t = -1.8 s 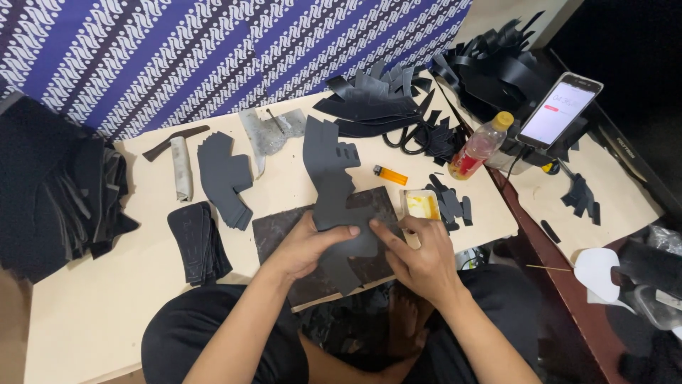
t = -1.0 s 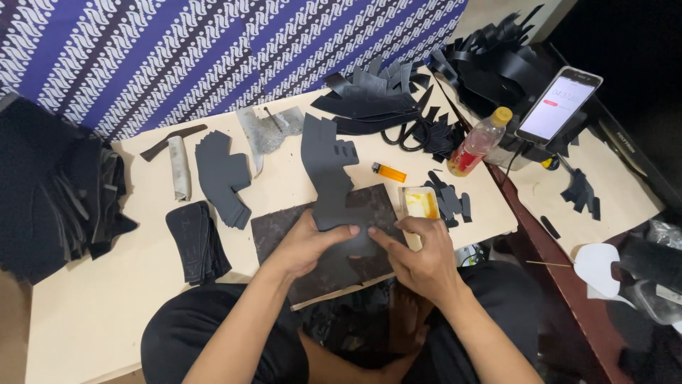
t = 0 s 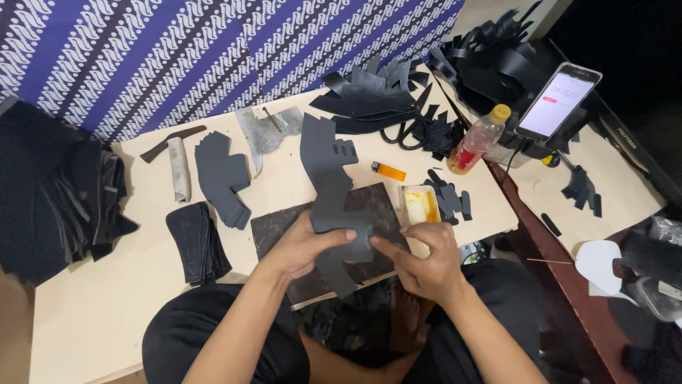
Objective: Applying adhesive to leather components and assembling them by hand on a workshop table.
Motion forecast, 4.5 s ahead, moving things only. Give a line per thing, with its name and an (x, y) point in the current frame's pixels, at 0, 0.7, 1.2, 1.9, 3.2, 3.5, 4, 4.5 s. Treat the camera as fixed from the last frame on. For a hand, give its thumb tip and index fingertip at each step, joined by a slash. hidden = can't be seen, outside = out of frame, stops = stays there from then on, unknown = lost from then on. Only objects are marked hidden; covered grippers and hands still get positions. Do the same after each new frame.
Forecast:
dark gray leather panel: (342, 237) (310, 210) (312, 148) stops
dark gray leather panel: (220, 180) (220, 180) (220, 180) (220, 180) (220, 180) (218, 171) (233, 156) (315, 193)
left hand: (354, 237)/(356, 213) (314, 199)/(303, 189) (315, 143)/(303, 131) (311, 154)/(294, 141) (246, 174)/(235, 170) (230, 166)/(197, 173) (257, 157)/(224, 153) (340, 184)/(341, 172)
right hand: (395, 241)/(392, 254) (450, 210)/(445, 195) (454, 199)/(452, 180) (456, 199)/(458, 180) (411, 215)/(423, 202) (398, 223)/(414, 211) (420, 222)/(430, 223) (414, 225)/(429, 240)

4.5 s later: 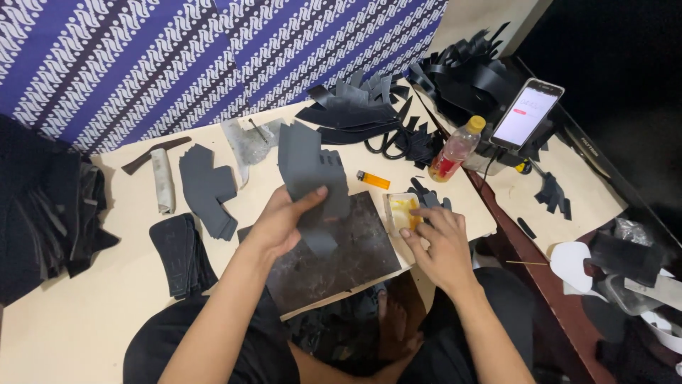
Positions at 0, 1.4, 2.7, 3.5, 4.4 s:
dark gray leather panel: (312, 194) (344, 217) (283, 176) (298, 161) (295, 165)
left hand: (329, 190)/(330, 179) (370, 215)/(360, 202) (287, 175)/(279, 167) (291, 161)/(275, 152) (205, 189)/(179, 195)
right hand: (401, 229)/(415, 244) (399, 238)/(385, 227) (441, 217)/(443, 200) (449, 202)/(449, 185) (390, 237)/(405, 220)

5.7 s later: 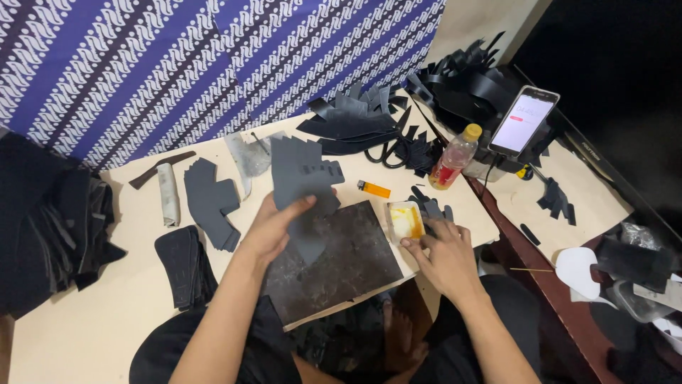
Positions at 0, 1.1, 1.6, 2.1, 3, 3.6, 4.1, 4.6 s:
dark gray leather panel: (302, 203) (341, 224) (336, 225) (351, 225) (341, 225) (340, 228) stops
left hand: (318, 194)/(310, 180) (359, 214)/(355, 207) (362, 233)/(357, 214) (382, 249)/(374, 229) (363, 222)/(355, 217) (360, 227)/(350, 218) (365, 235)/(358, 221) (367, 239)/(358, 223)
right hand: (403, 241)/(420, 251) (372, 238)/(408, 188) (388, 237)/(376, 226) (383, 232)/(400, 196) (372, 247)/(390, 213) (382, 241)/(377, 231) (382, 243)/(372, 233) (391, 241)/(377, 235)

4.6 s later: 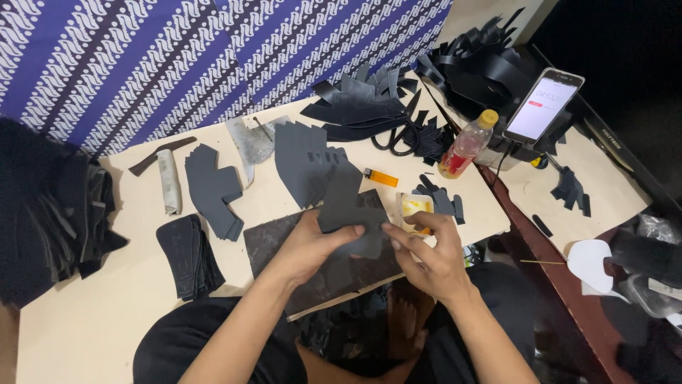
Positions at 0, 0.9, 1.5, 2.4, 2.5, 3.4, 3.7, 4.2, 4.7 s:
dark gray leather panel: (347, 225) (341, 226) (330, 224) (288, 163) stops
left hand: (375, 233)/(364, 215) (360, 229)/(354, 210) (348, 224)/(341, 206) (298, 159)/(283, 152) (297, 162)/(281, 154) (206, 183)/(194, 179) (222, 191)/(203, 188) (221, 189)/(194, 190) (219, 182)/(195, 178)
right hand: (399, 236)/(385, 229) (403, 241)/(380, 242) (423, 235)/(401, 236) (446, 205)/(445, 187) (444, 205)/(443, 186) (400, 229)/(410, 219) (413, 239)/(424, 240) (417, 243)/(432, 245) (419, 239)/(434, 244)

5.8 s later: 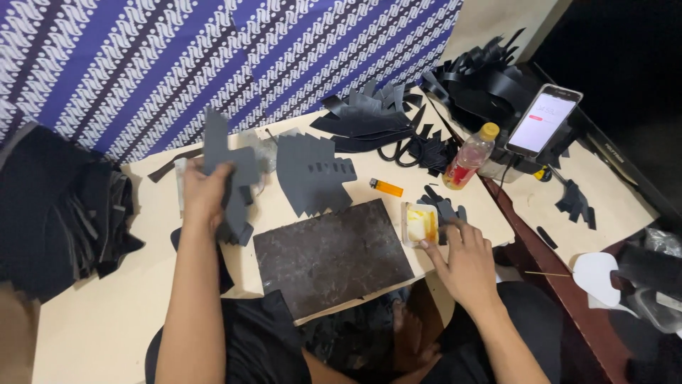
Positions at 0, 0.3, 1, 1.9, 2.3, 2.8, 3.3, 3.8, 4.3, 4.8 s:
dark gray leather panel: (227, 171) (311, 196) (307, 202) (360, 220) (358, 220) (363, 222) (359, 223) (362, 225) (283, 178) (282, 175)
left hand: (241, 161)/(220, 159) (321, 188)/(315, 179) (322, 187)/(319, 185) (387, 220)/(378, 224) (387, 222)/(373, 217) (392, 222)/(370, 223) (373, 219)/(363, 219) (385, 225)/(378, 216) (288, 178)/(273, 172) (285, 179)/(261, 168)
right hand: (424, 244)/(443, 240) (419, 240)/(424, 220) (424, 231)/(427, 207) (399, 249)/(390, 233) (409, 247)/(398, 236) (407, 247)/(392, 234) (411, 252)/(393, 248) (419, 249)/(396, 244) (474, 209)/(493, 189) (473, 219)/(483, 196)

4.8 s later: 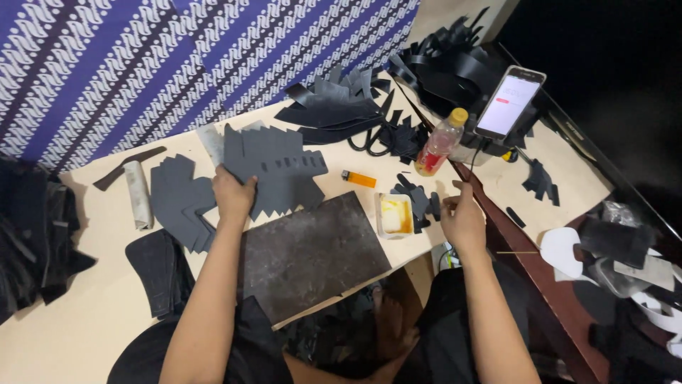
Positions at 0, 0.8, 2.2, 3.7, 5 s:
small black leather strip: hidden hidden (329, 217) (352, 236) (336, 202)
left hand: (251, 177)/(223, 167) (269, 189)/(266, 182) (341, 218)/(341, 213) (355, 240)/(357, 243) (343, 202)/(341, 201)
right hand: (445, 207)/(453, 183) (421, 205)/(430, 186) (388, 225)/(393, 221) (381, 245)/(358, 239) (446, 199)/(442, 176)

